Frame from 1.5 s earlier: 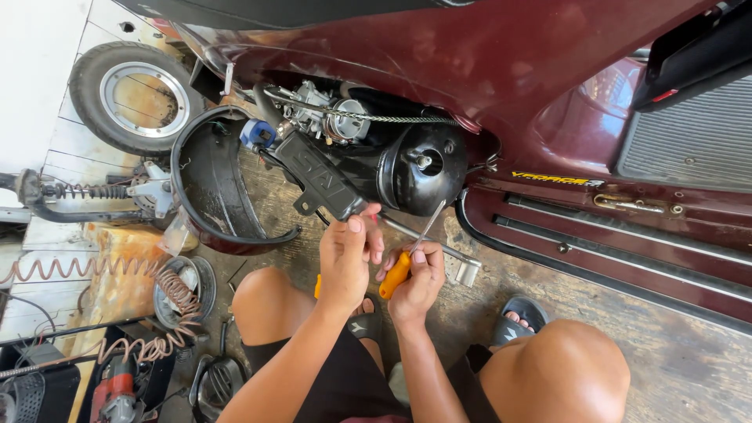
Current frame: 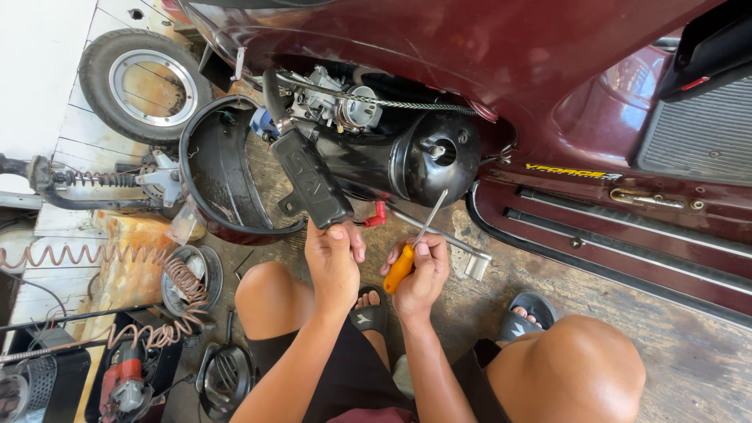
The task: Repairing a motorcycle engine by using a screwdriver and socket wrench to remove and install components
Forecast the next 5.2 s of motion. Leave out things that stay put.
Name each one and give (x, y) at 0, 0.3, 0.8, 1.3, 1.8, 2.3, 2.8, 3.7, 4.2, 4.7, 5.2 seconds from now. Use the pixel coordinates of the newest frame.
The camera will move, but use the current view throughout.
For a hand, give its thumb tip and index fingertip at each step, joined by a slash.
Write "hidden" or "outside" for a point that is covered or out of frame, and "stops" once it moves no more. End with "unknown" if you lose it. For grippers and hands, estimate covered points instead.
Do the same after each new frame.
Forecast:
yellow-handled screwdriver: (409, 249) (407, 250) (403, 248) (419, 235) (421, 224) (420, 225) (421, 229) (395, 262) (394, 227) stops
black plastic box with hose: (310, 179) (312, 180) (322, 176) (336, 171) (341, 174) (332, 180) (344, 176) (372, 173) stops
left hand: (333, 225)/(347, 216) (339, 224)/(348, 216) (355, 218)/(357, 216) (368, 215)/(369, 212) (371, 218)/(362, 202) (360, 224)/(351, 202) (375, 219)/(357, 195) (372, 232)/(382, 229) (394, 232)/(396, 226) (398, 235)/(401, 229) (391, 238)/(395, 231)
right hand: (424, 243)/(412, 239) (421, 242)/(410, 239) (419, 240)/(408, 238) (442, 228)/(424, 221) (430, 228)/(426, 209) (430, 228)/(424, 211) (430, 232)/(423, 215) (401, 261)/(397, 254) (397, 251)/(389, 249) stops

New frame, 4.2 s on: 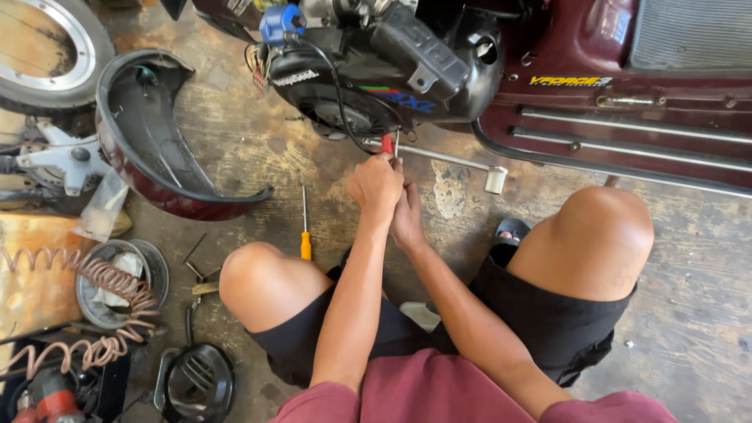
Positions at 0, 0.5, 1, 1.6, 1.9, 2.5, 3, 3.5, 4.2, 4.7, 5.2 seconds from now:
yellow-handled screwdriver: (396, 159) (398, 158) (397, 160) (394, 175) (398, 170) (389, 184) stops
left hand: (398, 163)/(396, 159) (402, 166)/(401, 162) (398, 167)/(397, 163) (386, 178)/(386, 187) (384, 178)/(394, 186) (393, 193)/(386, 191) (389, 190)/(382, 193) (384, 191)/(386, 197) (377, 191)/(390, 200) (379, 191)/(382, 195) (382, 192)/(379, 196)
right hand: (401, 183)/(391, 183) (401, 179)/(392, 179) (400, 180)/(390, 183) (397, 172)/(386, 177) (395, 171)/(388, 177) (384, 172)/(383, 180) (392, 169)/(386, 177) stops

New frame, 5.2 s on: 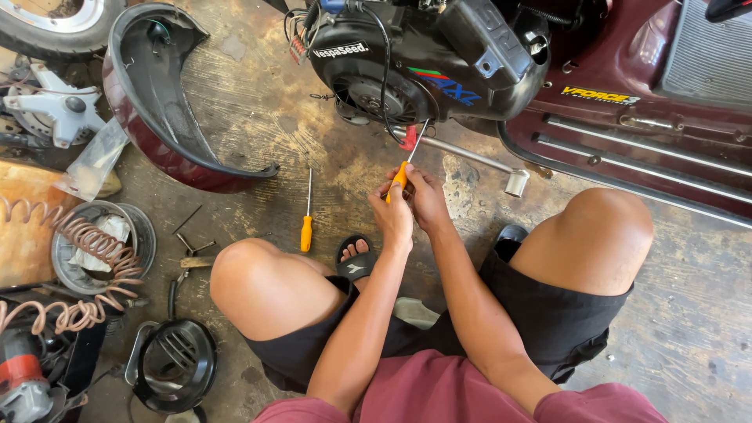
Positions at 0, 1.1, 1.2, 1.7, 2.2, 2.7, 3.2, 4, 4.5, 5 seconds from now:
left hand: (396, 182)/(389, 186) (388, 183)/(405, 195) (389, 182)/(405, 194) (389, 183)/(403, 194) (389, 184)/(401, 194) (385, 184)/(394, 193) (387, 186)/(394, 191) (388, 186)/(396, 193) stops

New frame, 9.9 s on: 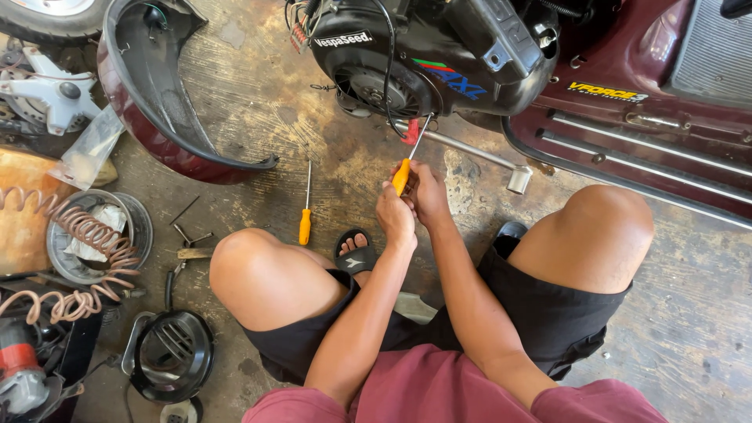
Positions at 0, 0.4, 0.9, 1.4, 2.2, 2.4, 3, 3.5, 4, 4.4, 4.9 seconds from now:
left hand: (385, 181)/(404, 193) (387, 184)/(406, 194) (388, 183)/(399, 191) (392, 185)/(400, 189) (389, 181)/(392, 181) (397, 186)/(390, 181) (388, 180)/(397, 183) (402, 184)/(399, 183) stops
right hand: (414, 161)/(403, 163) (416, 158)/(407, 166) (413, 160)/(408, 169) (414, 158)/(409, 167) (416, 157)/(406, 156) (415, 156)/(406, 155) (419, 153)/(412, 154) stops

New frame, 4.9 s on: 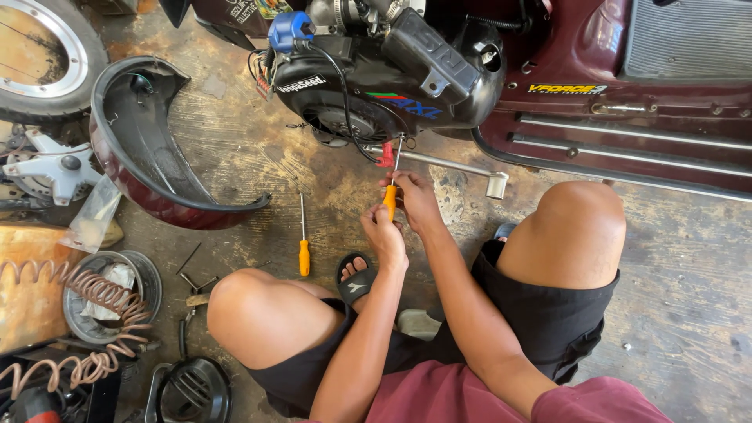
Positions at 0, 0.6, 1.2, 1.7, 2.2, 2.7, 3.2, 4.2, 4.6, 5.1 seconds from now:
left hand: (382, 206)/(382, 206) (384, 207)/(388, 207) (379, 201)/(389, 204) (383, 202)/(394, 201) (391, 204)/(388, 199) (397, 203)/(391, 200) (385, 203)/(396, 202) (389, 204)/(396, 205) (388, 205)/(392, 202) (382, 205)/(395, 203)
right hand: (397, 173)/(390, 173) (397, 172)/(404, 164) (399, 158)/(407, 142) stops

